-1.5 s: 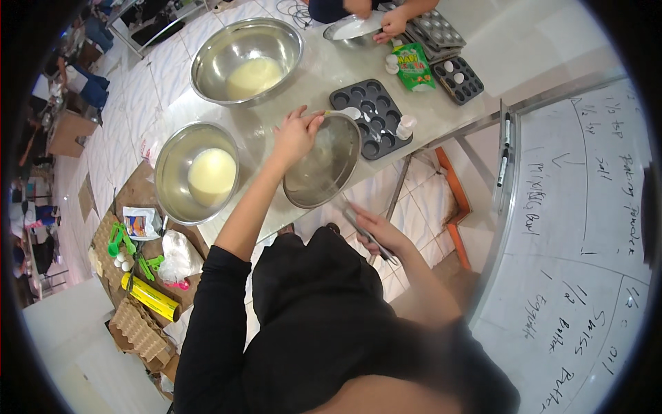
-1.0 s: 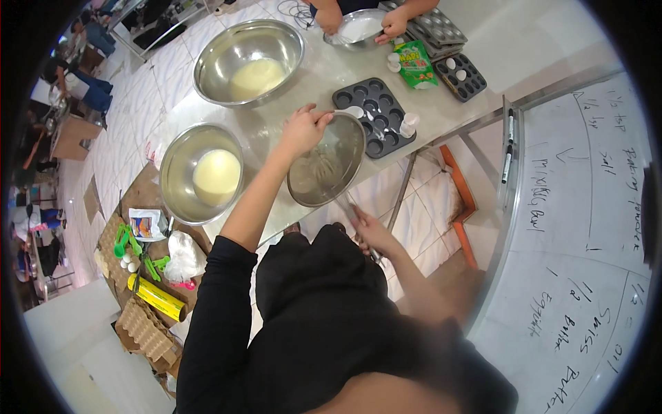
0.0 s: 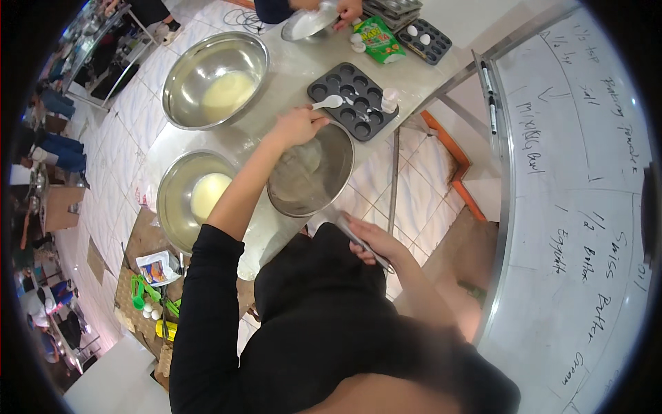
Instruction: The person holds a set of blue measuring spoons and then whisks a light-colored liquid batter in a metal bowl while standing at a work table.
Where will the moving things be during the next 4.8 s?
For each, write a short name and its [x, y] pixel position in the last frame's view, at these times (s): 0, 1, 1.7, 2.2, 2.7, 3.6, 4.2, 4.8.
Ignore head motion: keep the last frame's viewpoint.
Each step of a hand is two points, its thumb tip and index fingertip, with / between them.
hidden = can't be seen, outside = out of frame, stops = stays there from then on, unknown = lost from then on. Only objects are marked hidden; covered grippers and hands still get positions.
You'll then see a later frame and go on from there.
steel mixing bowl with thin pale liquid: [310, 168] [314, 160] [318, 159] [324, 161] [325, 163] stops
metal balloon whisk: [334, 212] [354, 193] [341, 205] [366, 191] [364, 196] [358, 204] [353, 212] [352, 209]
left hand: [326, 120]/[325, 117] [287, 137]/[285, 114] [307, 120]/[308, 111] [331, 123]/[332, 111] [329, 122]/[331, 113] [328, 119]/[328, 113] [322, 122]/[325, 116] [318, 121]/[321, 115]
right hand: [347, 226]/[340, 215] [371, 209]/[360, 190] [366, 216]/[358, 200] [375, 211]/[366, 199] [371, 219]/[363, 205] [370, 216]/[361, 201] [371, 223]/[362, 201] [368, 228]/[356, 207]

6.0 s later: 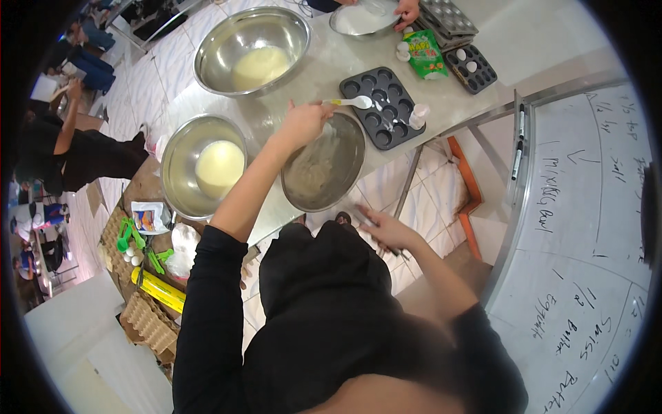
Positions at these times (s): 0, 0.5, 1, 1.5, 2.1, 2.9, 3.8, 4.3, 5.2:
steel mixing bowl with thin pale liquid: [323, 162] [323, 160] [314, 154] [323, 155] [326, 156] [322, 160] [309, 148] [292, 140] [323, 149]
metal balloon whisk: [350, 207] [351, 207] [352, 194] [361, 191] [343, 208] [343, 211] [348, 184] [282, 183] [294, 190]
left hand: [327, 116]/[335, 108] [330, 116]/[335, 107] [284, 129]/[282, 114] [308, 119]/[309, 105] [315, 111]/[317, 107] [318, 114]/[320, 107] [299, 102]/[296, 96] [291, 192]/[282, 179] [289, 203]/[289, 176]
right hand: [362, 229]/[358, 205] [363, 232]/[355, 209] [359, 216]/[358, 190] [369, 214]/[369, 190] [359, 234]/[354, 211] [361, 220]/[359, 198] [355, 201]/[358, 180] [328, 177]/[329, 166] [351, 122]/[347, 108]

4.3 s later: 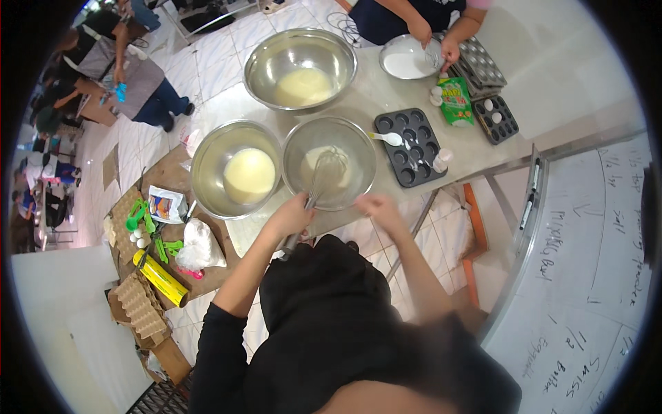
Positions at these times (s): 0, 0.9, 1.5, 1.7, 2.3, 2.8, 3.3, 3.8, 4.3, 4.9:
steel mixing bowl with thin pale liquid: [329, 162] [355, 177] [348, 181] [348, 185] [345, 184] [345, 189] [344, 187] [341, 189] [336, 194] [330, 192]
metal balloon whisk: [311, 201] [321, 209] [322, 229] [321, 230] [318, 225] [313, 227] [309, 208] [309, 220] [318, 238] [307, 239]
left hand: [319, 210]/[311, 197] [315, 220]/[319, 196] [316, 229]/[317, 210] [316, 242]/[321, 224] [312, 229]/[315, 212] [307, 224]/[308, 210] [296, 222]/[311, 201] [305, 232]/[308, 214] [313, 253]/[315, 232] [300, 242]/[304, 219]
right hand: [355, 204]/[356, 194] [385, 157]/[383, 143] [373, 154]/[370, 140] [370, 155]/[366, 142] [366, 157]/[361, 143] [363, 162]/[358, 147] [360, 153]/[357, 144] [354, 156]/[350, 146] [346, 161]/[343, 149] [337, 155]/[335, 145]

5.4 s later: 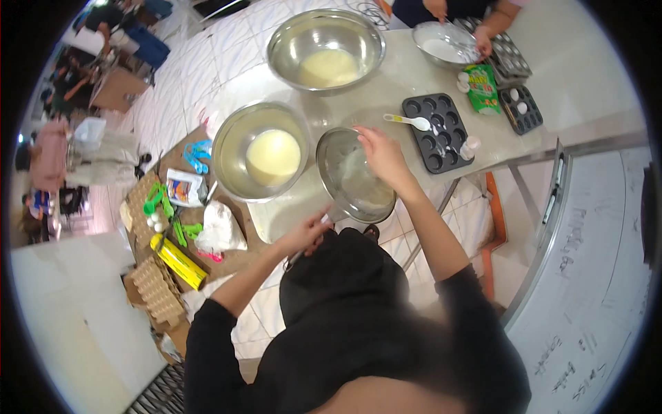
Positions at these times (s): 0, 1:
left hand: [330, 224]/[329, 204] [344, 226]/[353, 205]

